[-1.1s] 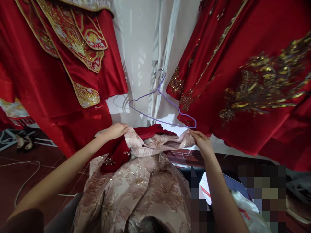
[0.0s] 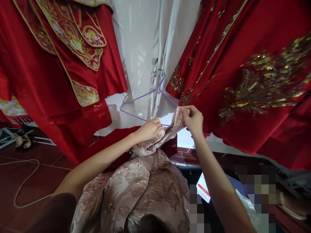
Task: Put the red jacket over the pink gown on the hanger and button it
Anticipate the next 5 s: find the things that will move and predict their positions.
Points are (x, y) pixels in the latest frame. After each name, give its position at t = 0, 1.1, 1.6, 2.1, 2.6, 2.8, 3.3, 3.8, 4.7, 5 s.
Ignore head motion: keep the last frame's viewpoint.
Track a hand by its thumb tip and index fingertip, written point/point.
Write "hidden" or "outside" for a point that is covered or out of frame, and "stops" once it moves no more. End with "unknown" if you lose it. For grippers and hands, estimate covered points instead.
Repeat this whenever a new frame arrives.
pink brocade gown: (143, 173) (140, 165) (142, 166) (140, 166) (140, 165) (140, 168) (141, 183) stops
red velvet jacket: (116, 141) (116, 141) (116, 141) (112, 150) (111, 122) (122, 126) (131, 124) (132, 121) (142, 119) (139, 123)
left hand: (164, 128)/(160, 131) (117, 104)/(118, 106) (133, 118)/(123, 105) (116, 135)/(119, 132) (120, 89)/(118, 88) (147, 90)/(145, 89) (142, 104)/(140, 106) (137, 105)/(133, 106) (140, 110)/(137, 109) (140, 110)/(138, 109)

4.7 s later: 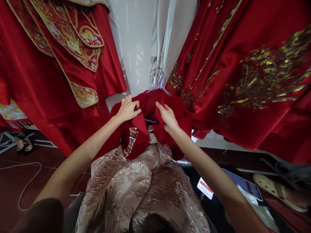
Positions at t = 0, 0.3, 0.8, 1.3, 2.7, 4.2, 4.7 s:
red velvet jacket: (143, 120) (141, 123) (146, 124) (152, 126) (152, 131) (152, 130) (148, 123)
left hand: (140, 110)/(137, 109) (140, 110)/(137, 109) (141, 111)/(139, 109) (146, 114)/(145, 115) (155, 123)/(154, 124) (140, 131)/(138, 128) (140, 131)/(138, 128)
right hand: (157, 102)/(159, 108) (173, 119)/(176, 114) (153, 119)/(161, 123) (162, 121)/(162, 117) (158, 122)/(156, 113) (179, 127)/(181, 122) (148, 137)/(147, 131)

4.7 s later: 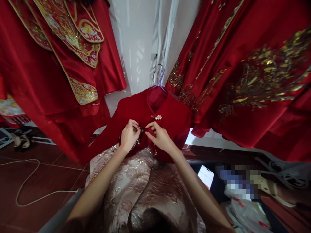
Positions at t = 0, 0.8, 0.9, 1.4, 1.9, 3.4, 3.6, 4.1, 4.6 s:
red velvet jacket: (148, 120) (147, 119) (146, 119) (146, 119) (147, 119) (149, 126) stops
left hand: (139, 128)/(137, 125) (135, 126)/(138, 125) (136, 127)/(137, 126) (138, 132)/(141, 128) (140, 129)/(141, 127) (141, 150)/(136, 136) (140, 146)/(131, 132) (138, 146)/(133, 134) (141, 146)/(139, 143)
right hand: (147, 134)/(147, 129) (143, 128)/(146, 122) (144, 128)/(146, 121) (143, 129)/(145, 122) (143, 128)/(144, 121) (149, 150)/(150, 147) (148, 150)/(151, 148) (147, 142)/(151, 141) (142, 143)/(142, 142)

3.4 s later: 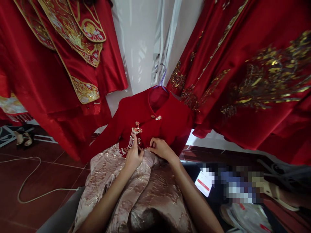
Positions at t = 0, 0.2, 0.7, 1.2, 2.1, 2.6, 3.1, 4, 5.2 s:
left hand: (142, 150)/(137, 135) (141, 145)/(132, 132) (139, 145)/(133, 133) (142, 146)/(139, 143) (141, 146)/(141, 144) (142, 148)/(140, 144) (143, 147)/(141, 145) (136, 129)/(138, 129) (158, 120)/(156, 118)
right hand: (149, 149)/(151, 147) (149, 150)/(152, 148) (148, 142)/(152, 141) (143, 143)/(143, 142) (144, 143)/(142, 142) (151, 136)/(149, 135) (145, 144)/(144, 142) (154, 144)/(152, 144) (161, 151)/(160, 151)

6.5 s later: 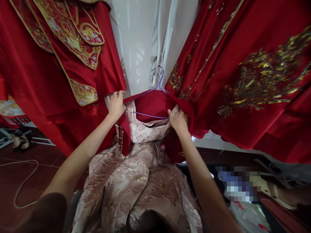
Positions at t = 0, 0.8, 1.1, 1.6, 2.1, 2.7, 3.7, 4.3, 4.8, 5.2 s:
red velvet jacket: (152, 107) (115, 147) stops
left hand: (124, 104)/(125, 94) (120, 122)/(118, 115) (131, 104)/(133, 104) (116, 107)/(118, 107) (136, 119)/(138, 119) (143, 122)/(144, 124) (113, 116)/(114, 116) (114, 112)/(114, 113) (115, 107)/(115, 107) (110, 109)/(111, 109)
right hand: (168, 111)/(178, 111) (182, 106)/(182, 106) (182, 106)/(182, 106) (189, 109)/(189, 109) (189, 129)/(189, 129) (195, 122)/(194, 122) (182, 104)/(182, 104) stops

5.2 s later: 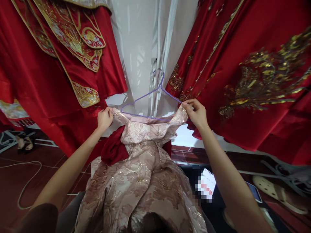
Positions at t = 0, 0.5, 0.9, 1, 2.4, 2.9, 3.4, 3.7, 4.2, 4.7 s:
red velvet jacket: (114, 146) (114, 146) (114, 146) (114, 146) (131, 123) (132, 121) (134, 120) (140, 120) (145, 120) (146, 121)
left hand: (112, 111)/(112, 111) (132, 101)/(134, 103) (121, 124)/(121, 121) (119, 139)/(119, 136) (148, 99)/(145, 102) (140, 102)/(137, 104) (141, 105)/(140, 104) (144, 107)/(143, 107) stops

